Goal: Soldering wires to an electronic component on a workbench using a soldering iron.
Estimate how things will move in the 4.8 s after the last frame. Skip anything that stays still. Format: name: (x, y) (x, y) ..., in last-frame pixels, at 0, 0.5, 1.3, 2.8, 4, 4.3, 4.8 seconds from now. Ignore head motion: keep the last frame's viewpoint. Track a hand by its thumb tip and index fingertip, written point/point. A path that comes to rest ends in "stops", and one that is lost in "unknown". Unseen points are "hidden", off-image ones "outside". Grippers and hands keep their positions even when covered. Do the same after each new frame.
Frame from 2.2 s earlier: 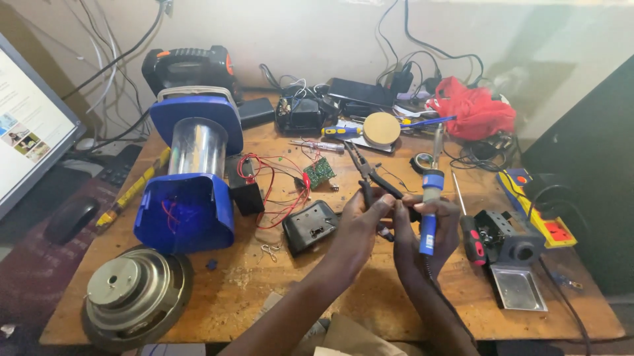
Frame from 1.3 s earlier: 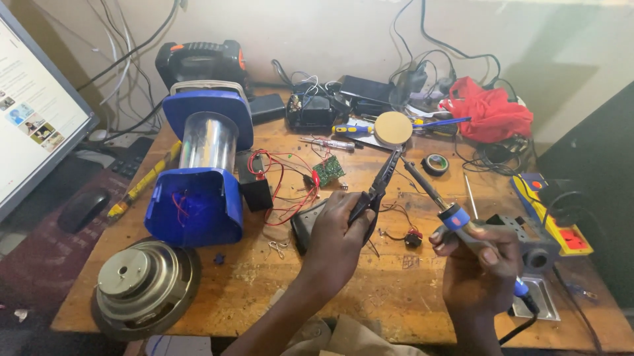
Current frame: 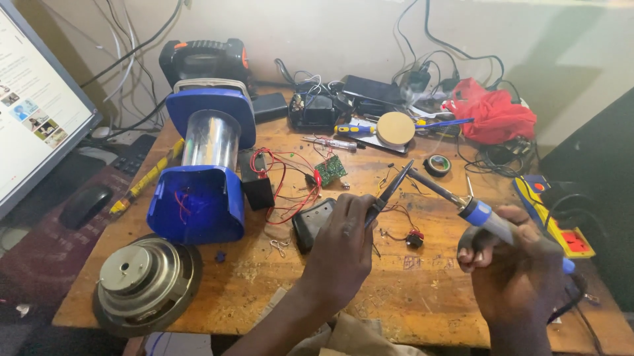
blue and grey soldering iron: (482, 217) (486, 231) (490, 243) (563, 265) (615, 322) (575, 293) (558, 287)
black needle-nose pliers: (387, 194) (390, 198) (390, 199) (375, 185) (384, 190) (384, 192) (374, 190)
left hand: (373, 223)/(378, 207) (373, 232)/(375, 208) (368, 229)/(369, 209) (361, 200)/(359, 192) (367, 191)/(361, 183) (363, 191)/(357, 183) (322, 188)/(319, 179)
right hand: (524, 232)/(499, 220) (508, 266)/(509, 247) (515, 282)/(516, 279) (596, 289)/(595, 280) outside (588, 303)/(596, 304) (553, 292)/(547, 298)

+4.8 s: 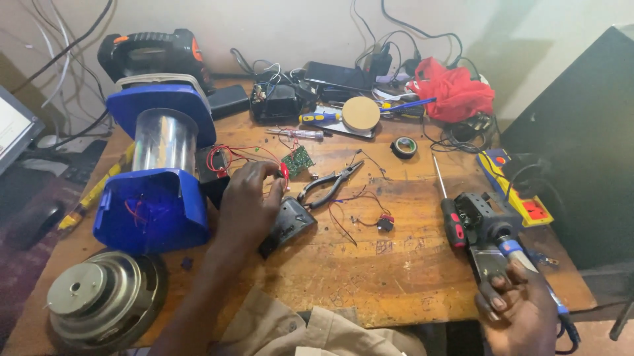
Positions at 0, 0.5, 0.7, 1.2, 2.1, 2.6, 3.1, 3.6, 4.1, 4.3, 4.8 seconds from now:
black plastic cover: (289, 224) (281, 225) (269, 226) (262, 228) (298, 223) (308, 200) (310, 199) (305, 195) (300, 199) stops
red and black switch with wires: (385, 223) (385, 223) (385, 223) (385, 223) (385, 223) (385, 223) (385, 223) (347, 212) (346, 215) (338, 215) (330, 209)
left hand: (280, 182)/(277, 172) (280, 209)/(276, 189) (289, 236)/(266, 195) (282, 250)/(259, 198) (293, 261)/(265, 191) (295, 199)/(301, 195) (300, 197)/(309, 192) (309, 198)/(315, 201) (311, 198)/(313, 198) (306, 194)/(308, 202) (303, 181)/(300, 198)
right hand: (512, 261)/(507, 268) (448, 234)/(437, 246) (379, 224)/(369, 231) (317, 234)/(315, 217) (337, 226)/(331, 230) (386, 213)/(387, 207) (380, 232)/(385, 221) (336, 220)/(338, 208) (333, 223)/(336, 211) (328, 223)/(328, 212) (322, 220)/(328, 208)

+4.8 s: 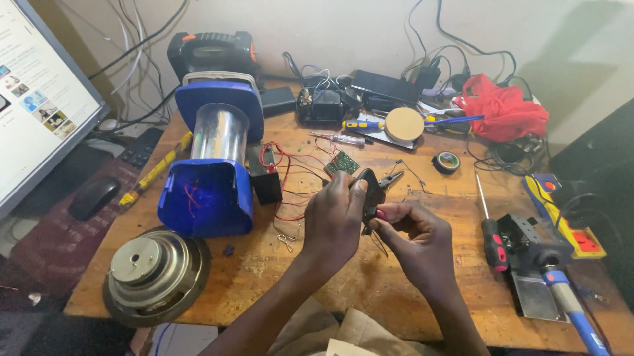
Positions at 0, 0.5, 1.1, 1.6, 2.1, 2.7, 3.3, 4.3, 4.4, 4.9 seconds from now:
black plastic cover: (369, 197) (370, 190) (387, 195) (403, 196) (409, 197) (403, 195) (373, 198) (370, 193) stops
red and black switch with wires: (377, 214) (379, 207) hidden hidden hidden hidden (381, 208) (402, 201) (401, 203) (407, 201)
left hand: (360, 183)/(353, 199) (362, 178)/(364, 190) (390, 226)/(391, 185) (398, 225)/(404, 172) (399, 226)/(411, 174) (400, 226)/(402, 168) (365, 213)/(384, 178) (353, 208)/(363, 171) stops
right hand: (373, 223)/(379, 212) (379, 217)/(386, 204) (399, 219)/(394, 201) (403, 222)/(396, 226) (402, 223)/(390, 198) (405, 224)/(389, 195) (386, 218)/(387, 206) (400, 211)/(412, 203) (397, 213)/(414, 206) (403, 210)/(417, 201)

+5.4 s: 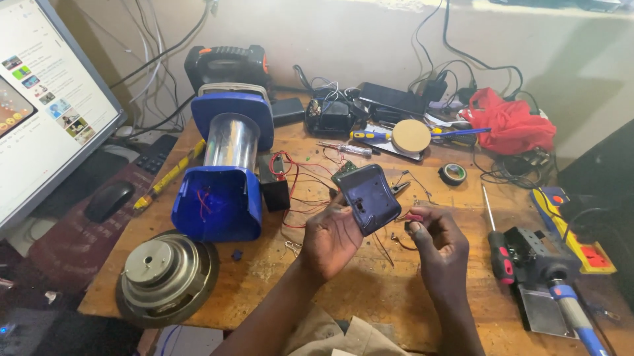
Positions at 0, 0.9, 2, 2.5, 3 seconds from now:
blue and grey soldering iron: (568, 302) (568, 302) (579, 305) (574, 307) (583, 306)
black plastic cover: (368, 199) (373, 203) (380, 217) (378, 222) (371, 218)
red and black switch with wires: (413, 219) (405, 261) stops
left hand: (349, 213)/(367, 176) (349, 211)/(370, 181) (371, 207)/(380, 201) (368, 200)/(380, 199) (355, 195)/(370, 201)
right hand: (415, 225)/(410, 217) (423, 234)/(420, 228) (579, 300)/(550, 295) (566, 293)/(528, 296) (471, 225)/(446, 223)

